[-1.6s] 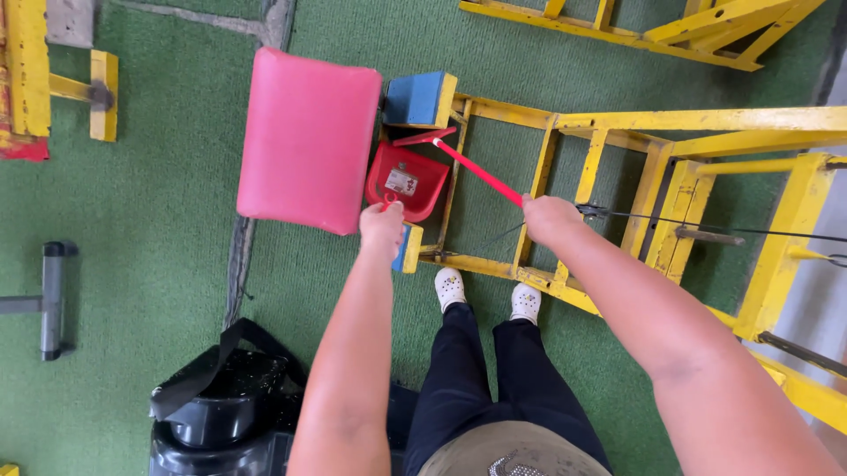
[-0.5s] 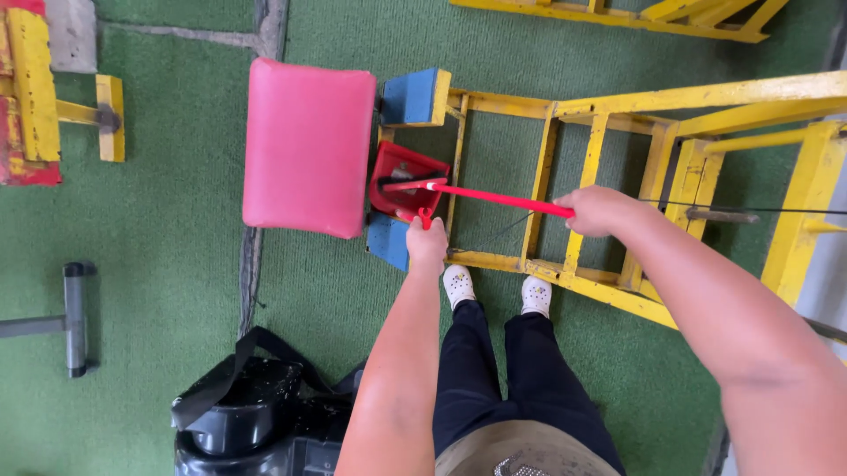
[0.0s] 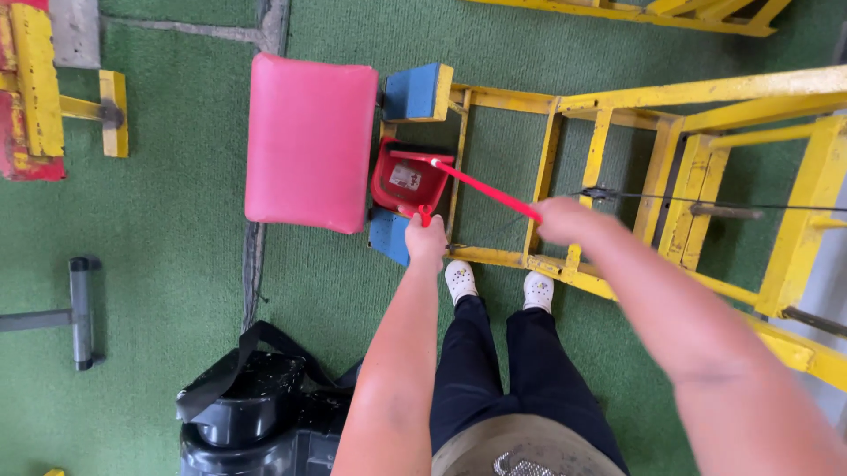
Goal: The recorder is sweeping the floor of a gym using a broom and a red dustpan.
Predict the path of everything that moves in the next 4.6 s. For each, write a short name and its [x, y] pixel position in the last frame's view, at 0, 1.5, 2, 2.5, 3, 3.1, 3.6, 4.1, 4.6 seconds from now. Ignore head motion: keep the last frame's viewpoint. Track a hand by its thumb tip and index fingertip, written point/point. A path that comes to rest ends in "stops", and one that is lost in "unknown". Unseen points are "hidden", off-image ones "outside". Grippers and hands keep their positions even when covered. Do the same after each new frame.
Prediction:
red long-handled dustpan: [409, 181] [617, 99] outside outside outside outside outside outside outside
red broom with black bristles: [482, 186] [764, 117] [772, 40] [788, 15] [816, 12] [812, 20] [684, 47] [802, 8] [677, 13]
left hand: [438, 214]/[432, 214] [458, 210]/[456, 177] [570, 18]/[554, 6] outside outside outside outside outside outside
right hand: [546, 228]/[528, 208] [771, 244]/[762, 240] [756, 115]/[753, 121] [779, 88]/[775, 93] [812, 77]/[807, 83] [809, 85]/[809, 83] [675, 103]/[678, 105] [811, 68]/[804, 82] [707, 82]/[697, 85]

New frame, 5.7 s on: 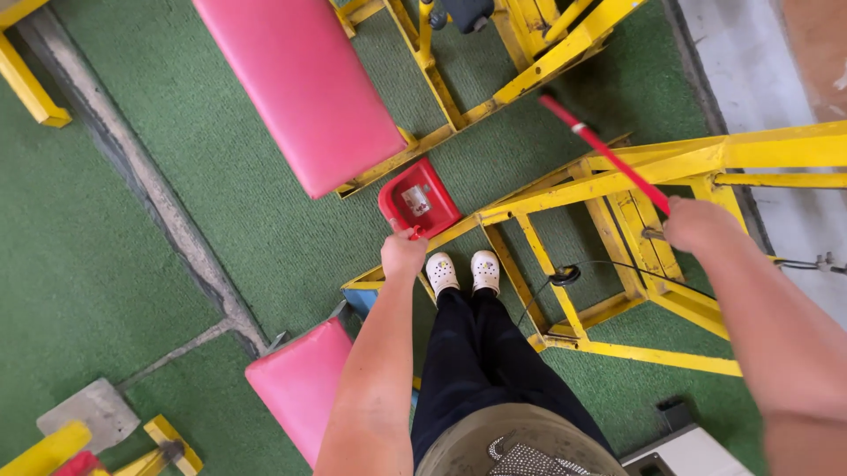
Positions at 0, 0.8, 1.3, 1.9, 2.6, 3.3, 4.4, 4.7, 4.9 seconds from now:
red long-handled dustpan: [417, 204] [414, 206] [417, 208] [416, 209] [398, 238] [296, 285] [266, 280] stops
red broom with black bristles: [615, 160] [597, 179] [485, 242] [593, 174] [585, 196] [599, 162] [434, 261] [553, 189] [471, 218]
left hand: [422, 238]/[412, 230] [420, 243]/[411, 235] [424, 242]/[415, 233] [423, 248]/[411, 239] [365, 284]/[352, 276] [288, 321]/[278, 313] [274, 314]/[266, 307] [281, 321]/[275, 310] [288, 317]/[282, 308]
right hand: [670, 223]/[665, 203] [672, 241]/[668, 217] [544, 300]/[532, 274] [624, 236]/[627, 226] [705, 246]/[703, 234] [676, 196]/[703, 198] [487, 290]/[472, 260] [588, 214]/[586, 204] [491, 246]/[497, 245]

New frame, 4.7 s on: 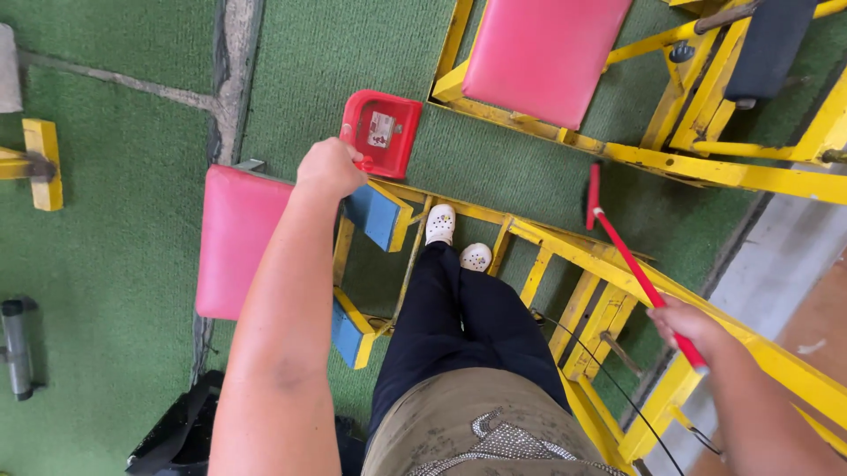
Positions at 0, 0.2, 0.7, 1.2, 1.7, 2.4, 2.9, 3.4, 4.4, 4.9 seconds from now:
red long-handled dustpan: [380, 134] [381, 137] [382, 147] [389, 163] [385, 162] [387, 162] [389, 162] [398, 162] [373, 149] [342, 146]
red broom with black bristles: [635, 268] [555, 232] [529, 253] [580, 245] [489, 251] [474, 257] [605, 293] [509, 244] [443, 231] [459, 227]
left hand: [361, 179]/[359, 162] [369, 181]/[367, 166] [394, 190]/[388, 182] [386, 212]/[370, 209] [394, 207]/[378, 203] [380, 212]/[368, 209] [387, 216]/[375, 211] [396, 211]/[382, 209] [377, 211]/[364, 209] [295, 216]/[287, 215]
right hand: [647, 310]/[646, 300] [549, 266]/[554, 269] [551, 296]/[545, 271] [566, 272]/[572, 273] [531, 308]/[524, 278] [479, 300]/[484, 270] [629, 347]/[627, 315] [495, 282]/[498, 269] [437, 269]/[438, 249] [494, 281]/[483, 243]

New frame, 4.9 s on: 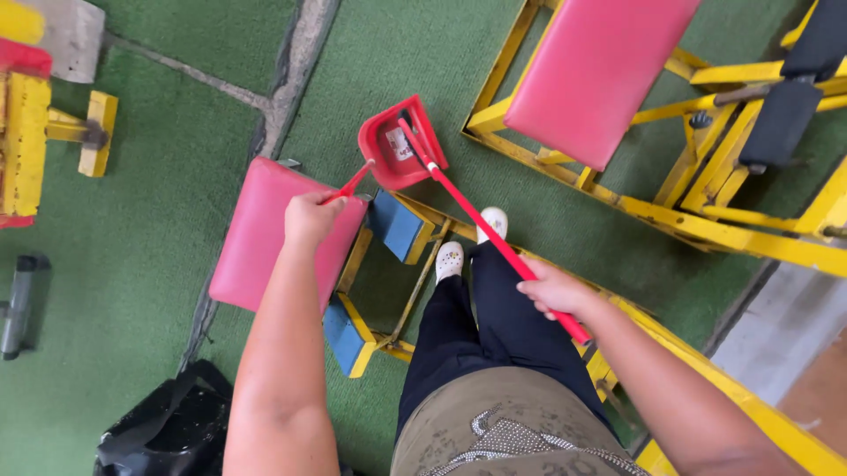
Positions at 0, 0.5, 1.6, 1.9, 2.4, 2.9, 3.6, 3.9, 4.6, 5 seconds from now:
red long-handled dustpan: [398, 145] [385, 126] [383, 106] [383, 109] [387, 108] [386, 113] [333, 26] [310, 28] [281, 11] [280, 11]
red broom with black bristles: [492, 235] [520, 73] outside [492, 62] [518, 17] [475, 137] outside outside outside [398, 4]
left hand: [345, 200]/[336, 199] [375, 179]/[359, 183] [384, 151]/[386, 163] [409, 160]/[404, 168] [410, 149]/[406, 161] [410, 156]/[400, 166] [316, 92]/[313, 101] [309, 73]/[307, 86] [286, 45]/[286, 61] [289, 44]/[285, 60]
right hand: [519, 289]/[512, 254] [553, 107]/[551, 76] outside [508, 103]/[505, 77] [576, 38]/[561, 16] [507, 159]/[486, 140] outside outside outside [421, 38]/[418, 29]

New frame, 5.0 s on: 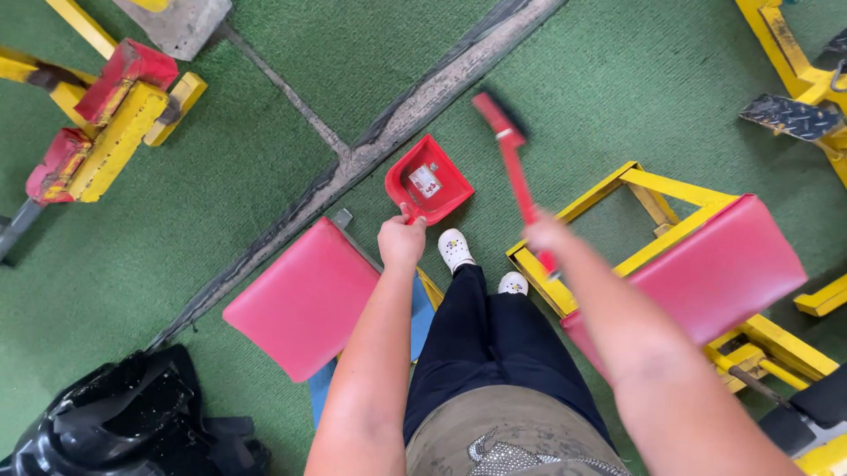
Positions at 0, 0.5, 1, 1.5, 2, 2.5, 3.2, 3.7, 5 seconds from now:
red long-handled dustpan: [426, 182] [426, 181] [428, 185] [510, 126] [648, 24] [679, 8] outside outside outside
red broom with black bristles: [521, 192] [575, 157] [486, 232] [652, 196] [772, 174] [627, 132] [653, 181] [618, 138] [801, 169]
left hand: [422, 218]/[410, 219] [424, 210]/[409, 209] [416, 219]/[411, 220] [452, 160]/[444, 157] [609, 57]/[599, 51] [645, 40]/[636, 34] [602, 2]/outside [621, 6]/[609, 1] outside
right hand: [528, 235]/[527, 216] [597, 202]/[597, 176] [510, 272]/[507, 241] [655, 247]/[659, 221] [767, 197]/[768, 204] [619, 157]/[626, 147] [637, 199]/[639, 206] [599, 173]/[606, 173] [787, 191]/[774, 193]

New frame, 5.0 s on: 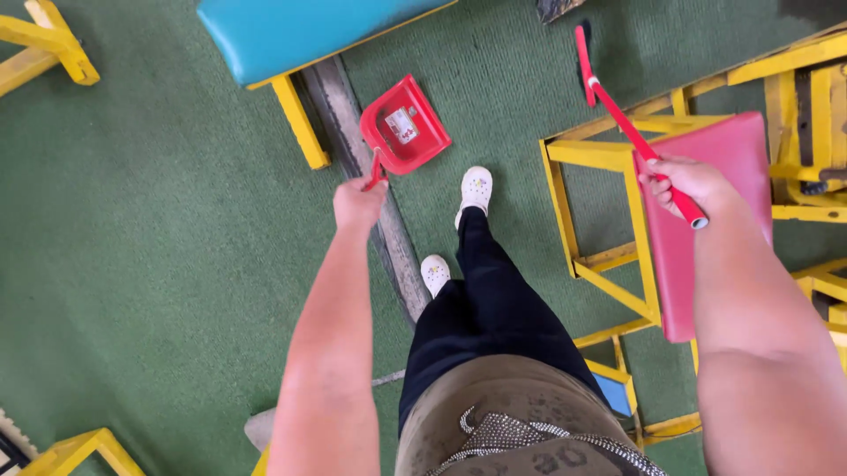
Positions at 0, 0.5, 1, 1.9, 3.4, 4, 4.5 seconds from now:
red long-handled dustpan: [402, 128] [403, 102] [398, 95] [383, 97] [324, 56] [319, 56] [315, 63]
red broom with black bristles: [633, 135] [481, 184] [567, 75] [540, 126] [502, 89] [476, 120] [397, 144]
left hand: [384, 183]/[382, 181] [402, 146]/[393, 145] [388, 144]/[379, 144] [332, 140]/[328, 142] [313, 88]/[301, 89] [305, 89]/[298, 91] [305, 92]/[297, 93]
right hand: [648, 164]/[644, 166] [490, 218]/[504, 189] [594, 110]/[587, 95] [566, 173]/[562, 150] [492, 132]/[502, 121] [480, 168]/[495, 148] [404, 192]/[415, 163]

